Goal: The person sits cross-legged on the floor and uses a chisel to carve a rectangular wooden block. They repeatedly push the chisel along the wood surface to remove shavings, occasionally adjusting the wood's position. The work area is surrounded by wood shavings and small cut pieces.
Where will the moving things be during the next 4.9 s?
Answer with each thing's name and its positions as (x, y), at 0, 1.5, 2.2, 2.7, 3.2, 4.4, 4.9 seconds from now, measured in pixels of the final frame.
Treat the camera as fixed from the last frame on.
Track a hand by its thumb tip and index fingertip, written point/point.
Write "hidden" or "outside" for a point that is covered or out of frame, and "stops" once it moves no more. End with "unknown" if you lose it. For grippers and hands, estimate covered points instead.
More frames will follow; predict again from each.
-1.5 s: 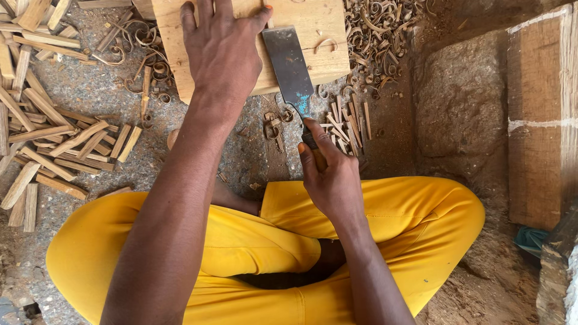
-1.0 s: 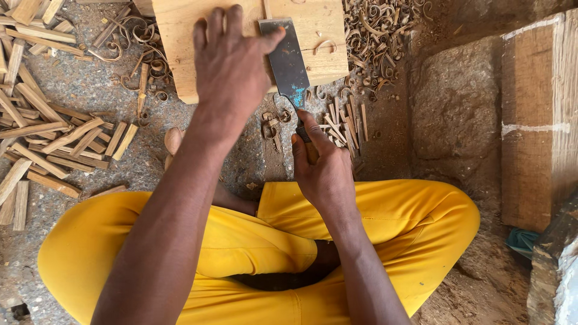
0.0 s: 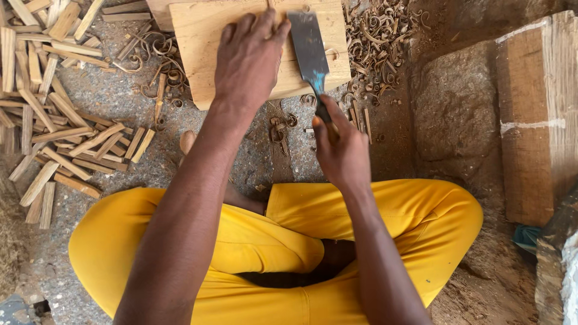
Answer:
wide chisel with blue paint mark: (317, 81) (306, 102) (305, 101) (306, 101) (288, 64) (302, 101) (302, 102)
left hand: (268, 46)/(280, 21) (264, 44)/(276, 23) (266, 45)/(273, 23) (272, 56)/(283, 31) (283, 64)/(284, 28) (261, 48)/(275, 21) (258, 49)/(276, 20)
right hand: (318, 121)/(320, 100) (309, 148)/(315, 122) (308, 146)/(315, 122) (311, 144)/(314, 122) (293, 109)/(293, 93) (304, 146)/(310, 121) (304, 147)/(310, 122)

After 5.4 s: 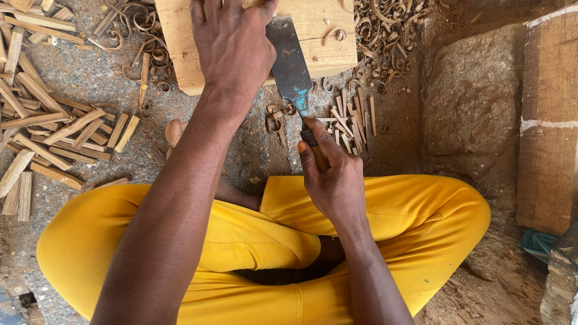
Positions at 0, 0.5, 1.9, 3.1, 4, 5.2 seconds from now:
wide chisel with blue paint mark: (301, 96) (309, 93) (294, 57) (300, 89) (312, 90) (304, 97)
left hand: (252, 31)/outside (258, 32)/outside (270, 24)/(269, 15) (248, 28)/outside (254, 27)/outside (245, 30)/outside
right hand: (302, 145)/(311, 117) (314, 137)/(322, 113) (298, 106)/(304, 79) (303, 131)/(307, 107) (316, 134)/(322, 114) (307, 143)/(315, 121)

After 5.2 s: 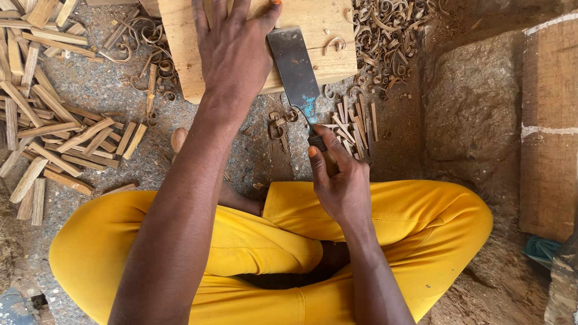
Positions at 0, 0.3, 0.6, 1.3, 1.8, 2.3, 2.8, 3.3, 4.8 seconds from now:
wide chisel with blue paint mark: (307, 105) (305, 103) (302, 98) (304, 73) (311, 115) (310, 110) (309, 108) stops
thin shaved wooden peg: hidden hidden hidden hidden (278, 13) (300, 52) (326, 73) (349, 136) (349, 136)
left hand: (249, 40)/(276, 10) (250, 42)/(275, 5) (255, 48)/(281, 21) (265, 39)/(280, 15) (279, 20)/(283, 2) (302, 44)/(302, 23) (331, 68)/(332, 49) (344, 99)/(344, 94) (9, 39)/(7, 26)
right hand: (311, 149)/(319, 127) (309, 148)/(315, 125) (306, 142)/(307, 117) (308, 117)/(310, 94) (310, 165)/(317, 135) (300, 161)/(314, 122) (299, 160)/(315, 123) (302, 161)/(318, 123) (295, 157)/(313, 117)

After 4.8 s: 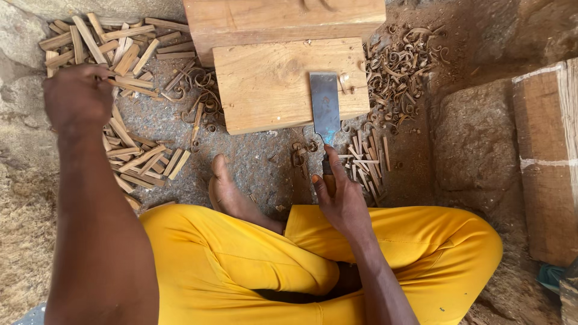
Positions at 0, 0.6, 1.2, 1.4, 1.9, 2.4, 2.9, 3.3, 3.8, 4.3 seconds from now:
short rectangular wooden stick: (126, 60) (126, 60) (131, 64) (133, 65) (147, 89) (145, 89) (139, 99) (140, 105) (136, 68) (249, 59)
left hand: (103, 88)/(103, 79) (132, 90)/(128, 78) (129, 76)/(124, 68) (122, 60)/(121, 60) (137, 71)/(125, 81) (128, 77)/(125, 75) (109, 87)/(114, 80) (130, 103)/(113, 104) (144, 82)/(134, 74) (260, 63)/(263, 47)

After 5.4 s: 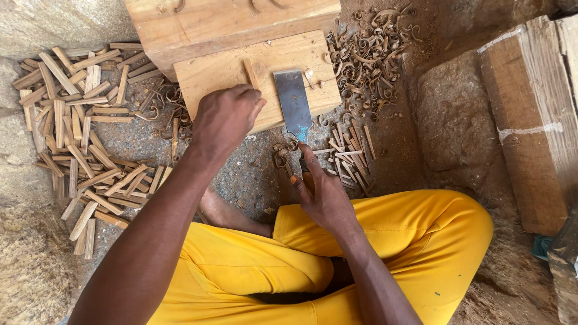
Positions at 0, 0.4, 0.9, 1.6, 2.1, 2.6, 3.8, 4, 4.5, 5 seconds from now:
wide chisel with blue paint mark: (300, 132) (300, 131) (301, 132) (303, 132) (303, 132) (302, 141) (281, 145) stops
short rectangular wooden stick: (252, 77) (249, 67) (235, 72) (244, 66) (244, 65) (243, 65) (247, 62) stops
left hand: (261, 102)/(254, 97) (259, 97)/(255, 78) (235, 77)/(229, 66) (233, 77)/(238, 61) (245, 93)/(246, 73) (246, 89)/(246, 74) (237, 91)/(248, 65) stops
right hand: (296, 182)/(306, 141) (296, 181)/(306, 140) (297, 183)/(306, 141) (297, 183)/(306, 141) (301, 179)/(310, 143) (305, 186)/(311, 153) (292, 188)/(293, 161) stops

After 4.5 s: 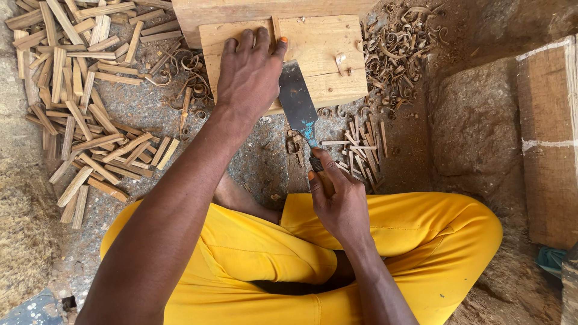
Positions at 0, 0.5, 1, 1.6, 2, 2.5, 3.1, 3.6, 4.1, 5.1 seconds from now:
wide chisel with blue paint mark: (308, 130) (307, 127) (306, 128) (306, 128) (306, 127) (304, 126) (300, 124) (280, 81) (332, 104) (311, 125)
left hand: (262, 68)/(279, 41) (263, 67)/(279, 41) (262, 61)/(277, 38) (262, 61)/(279, 38) (262, 63)/(279, 38) (261, 66)/(280, 39) (348, 142)/(373, 137) (342, 92)/(342, 99) (254, 51)/(269, 36) (255, 65)/(277, 47)
right hand: (312, 175)/(317, 148) (312, 173)/(315, 146) (311, 174)/(315, 148) (311, 175)/(315, 148) (311, 174)/(316, 147) (308, 173)/(310, 145) (303, 176)/(306, 175) (286, 124)/(288, 125) (322, 152)/(329, 131) (313, 168)/(319, 144)

